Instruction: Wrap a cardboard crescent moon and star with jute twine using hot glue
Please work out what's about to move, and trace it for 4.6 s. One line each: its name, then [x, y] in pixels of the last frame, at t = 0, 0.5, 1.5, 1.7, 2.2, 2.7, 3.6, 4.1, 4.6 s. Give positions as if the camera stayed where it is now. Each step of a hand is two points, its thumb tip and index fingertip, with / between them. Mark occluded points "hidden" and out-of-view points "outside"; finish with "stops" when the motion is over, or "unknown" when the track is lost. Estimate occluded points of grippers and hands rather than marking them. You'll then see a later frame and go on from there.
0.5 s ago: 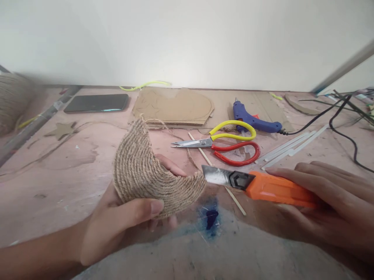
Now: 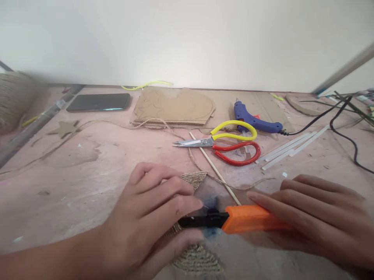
twine-wrapped crescent moon: [178, 226] [173, 226] [184, 240] [179, 223] [179, 218] [181, 198] stops
orange utility knife: hidden hidden [223, 142] [214, 128] [250, 184] [240, 202] [225, 202] stops
yellow and red scissors: [217, 142] [217, 142] [206, 131] [203, 122] [199, 126] stops
blue hot glue gun: [253, 121] [253, 121] [253, 121] [250, 116] [245, 119] stops
left hand: [191, 223]/[199, 211] [180, 176]/[169, 162] [211, 234]/[202, 201] [199, 204]/[194, 182] [194, 200]/[194, 183] [192, 220]/[194, 168] [200, 214]/[194, 182] [200, 216]/[196, 184] [197, 208]/[199, 175]

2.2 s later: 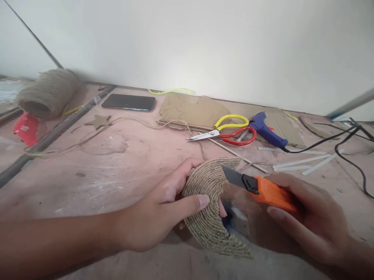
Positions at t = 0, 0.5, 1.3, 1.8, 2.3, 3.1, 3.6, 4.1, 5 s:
twine-wrapped crescent moon: [203, 210] [204, 193] [206, 193] [204, 193] [204, 194] [204, 193] [203, 196] [203, 194] [201, 188]
orange utility knife: [266, 191] [253, 208] [240, 205] [240, 206] [240, 207] [241, 208] [243, 204] [246, 199] hidden
left hand: [219, 196]/[215, 182] [217, 213]/[215, 169] [222, 210]/[213, 182] [221, 211]/[216, 184] [219, 204]/[221, 176] [219, 206]/[221, 176] [216, 214]/[227, 175] [225, 217]/[217, 191] [221, 195]/[221, 206]
right hand: [265, 202]/[258, 188] [258, 216]/[251, 190] [245, 213]/[242, 182] [244, 212]/[242, 186] [246, 213]/[243, 188] [248, 215]/[246, 188] unknown

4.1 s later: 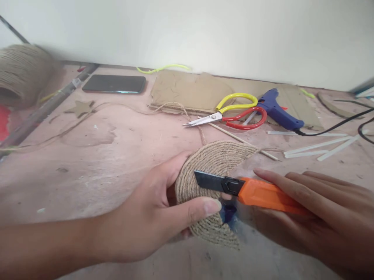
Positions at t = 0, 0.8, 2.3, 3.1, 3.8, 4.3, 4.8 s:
twine-wrapped crescent moon: [202, 191] [199, 183] [199, 189] [199, 190] [192, 184] [189, 188] [192, 193]
orange utility knife: [252, 192] hidden [251, 192] [249, 192] hidden hidden [291, 166]
left hand: [229, 219]/[219, 186] [224, 192]/[223, 203] [224, 203]/[230, 214] [233, 222]/[237, 219] [219, 202]/[226, 215] [217, 200]/[217, 173] [217, 196]/[223, 184]

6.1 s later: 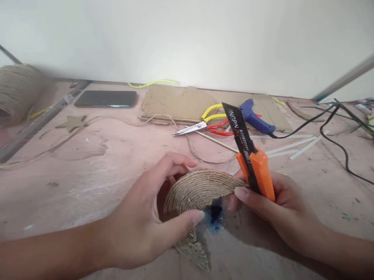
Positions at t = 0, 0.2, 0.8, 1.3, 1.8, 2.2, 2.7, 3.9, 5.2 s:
twine-wrapped crescent moon: [190, 201] [190, 197] [197, 201] [198, 199] [197, 199] [195, 199] [191, 208] [182, 218] [186, 224]
orange utility knife: [254, 163] [257, 163] [259, 158] [259, 154] [261, 154] [260, 155] [257, 166] hidden [245, 243]
left hand: [203, 207]/[199, 171] [201, 197]/[195, 180] [187, 192]/[198, 179] [186, 189]/[184, 196] [190, 184]/[188, 196] [175, 156]/[166, 134] [194, 182]/[191, 150] [196, 213]/[191, 203] [211, 234]/[187, 221]
right hand: [234, 191]/[231, 207] [234, 190]/[232, 205] [235, 182]/[239, 203] [236, 179]/[243, 202] [237, 178]/[246, 198] [237, 179]/[244, 194] [233, 189]/[246, 206] unknown

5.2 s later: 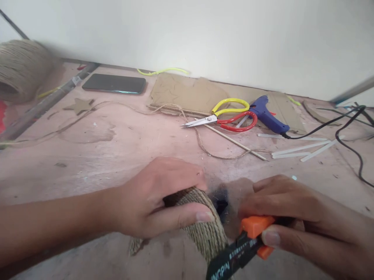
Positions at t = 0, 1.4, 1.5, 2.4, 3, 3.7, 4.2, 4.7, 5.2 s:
twine-wrapped crescent moon: [198, 214] [195, 212] [195, 213] [198, 217] [195, 210] [192, 209] [193, 209] [192, 209] [194, 212]
orange utility knife: [255, 237] [262, 224] [262, 224] [252, 237] [264, 234] [254, 218] [254, 224] [257, 223] [259, 223]
left hand: [224, 226]/[198, 210] [219, 224]/[192, 217] [221, 226]/[193, 219] [223, 237]/[194, 218] [217, 214]/[187, 206] [216, 215]/[190, 208] [216, 216]/[191, 210] [215, 218]/[186, 210] [220, 222]/[191, 214]
right hand: [266, 276]/[237, 233] [272, 242]/[252, 230] [271, 240]/[249, 228] [258, 245]/[240, 245] [274, 242]/[251, 237] [252, 222]/[244, 226] [263, 243]/[247, 238] [267, 237]/[250, 233] [264, 233]/[239, 226]

